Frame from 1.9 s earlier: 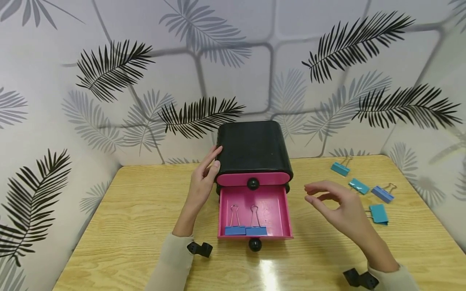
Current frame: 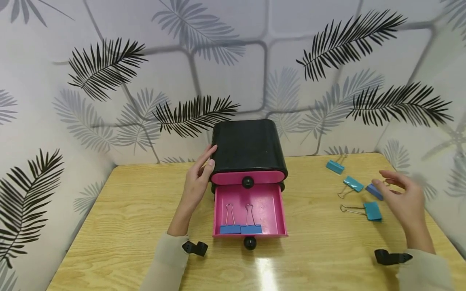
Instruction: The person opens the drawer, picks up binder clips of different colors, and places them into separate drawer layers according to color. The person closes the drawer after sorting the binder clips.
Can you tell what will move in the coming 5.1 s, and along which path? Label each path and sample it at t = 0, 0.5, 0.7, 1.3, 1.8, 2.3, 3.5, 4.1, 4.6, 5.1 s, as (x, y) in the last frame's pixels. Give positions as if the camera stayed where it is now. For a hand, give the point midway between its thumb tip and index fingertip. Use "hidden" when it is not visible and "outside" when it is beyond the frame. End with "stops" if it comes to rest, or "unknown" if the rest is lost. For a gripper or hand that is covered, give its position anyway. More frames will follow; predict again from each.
blue binder clip: (375, 191) (375, 190) (375, 190) (376, 191) (378, 193) (379, 192) (378, 184) (366, 180) (361, 179) (352, 181)
right hand: (366, 174) (370, 183) (369, 185) (368, 189) (370, 189) (372, 189) (372, 182) (360, 179) (353, 176) (345, 179)

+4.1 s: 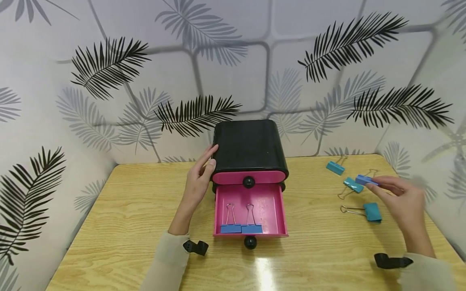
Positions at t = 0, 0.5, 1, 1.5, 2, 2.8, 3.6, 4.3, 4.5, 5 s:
blue binder clip: (366, 180) (362, 179) (353, 181) (342, 181) (332, 184) (320, 190) (292, 211) (273, 220) stops
right hand: (361, 180) (353, 177) (345, 179) (337, 181) (329, 184) (319, 192) (296, 211) (276, 218) stops

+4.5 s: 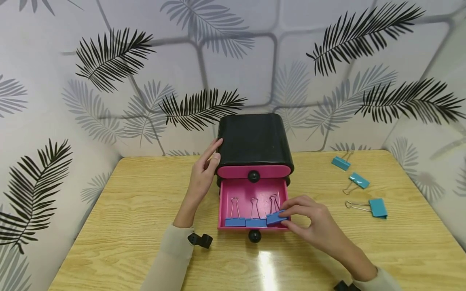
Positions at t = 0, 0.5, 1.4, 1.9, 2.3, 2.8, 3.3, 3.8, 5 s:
right hand: (279, 215) (279, 216) (278, 213) (279, 215) (271, 226) (261, 235) (254, 234) (253, 232) (253, 216)

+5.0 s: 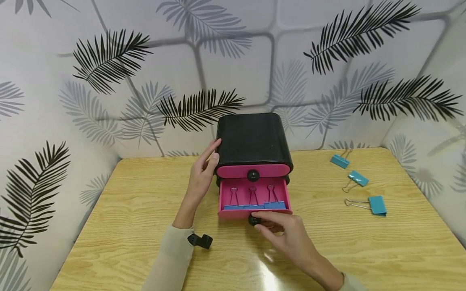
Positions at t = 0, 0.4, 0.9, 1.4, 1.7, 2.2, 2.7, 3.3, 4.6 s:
pink middle drawer with black knob: (254, 198) (255, 196) (253, 193) (252, 189) (253, 188) stops
right hand: (253, 216) (253, 210) (251, 203) (252, 196) (252, 190) (252, 186) (253, 188) (257, 196) (252, 198)

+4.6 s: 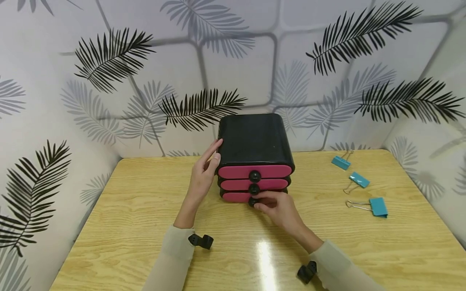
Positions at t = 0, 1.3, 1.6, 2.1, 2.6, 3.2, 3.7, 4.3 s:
pink bottom drawer with black knob: (253, 197) (254, 208) stops
right hand: (253, 198) (255, 223) (255, 224) (257, 226) (262, 221) (277, 205) (298, 190) (330, 178)

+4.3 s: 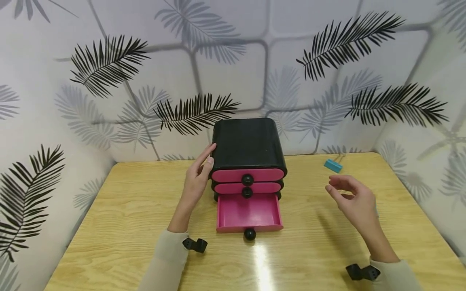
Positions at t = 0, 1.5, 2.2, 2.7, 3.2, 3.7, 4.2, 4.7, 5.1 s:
teal binder clip: hidden (368, 208) (367, 210) (360, 205) (359, 200) (359, 192) (349, 191) (345, 189) (343, 190)
right hand: (321, 180) (358, 199) (357, 204) (351, 199) (348, 198) (345, 190) (343, 183) (340, 185) (338, 185)

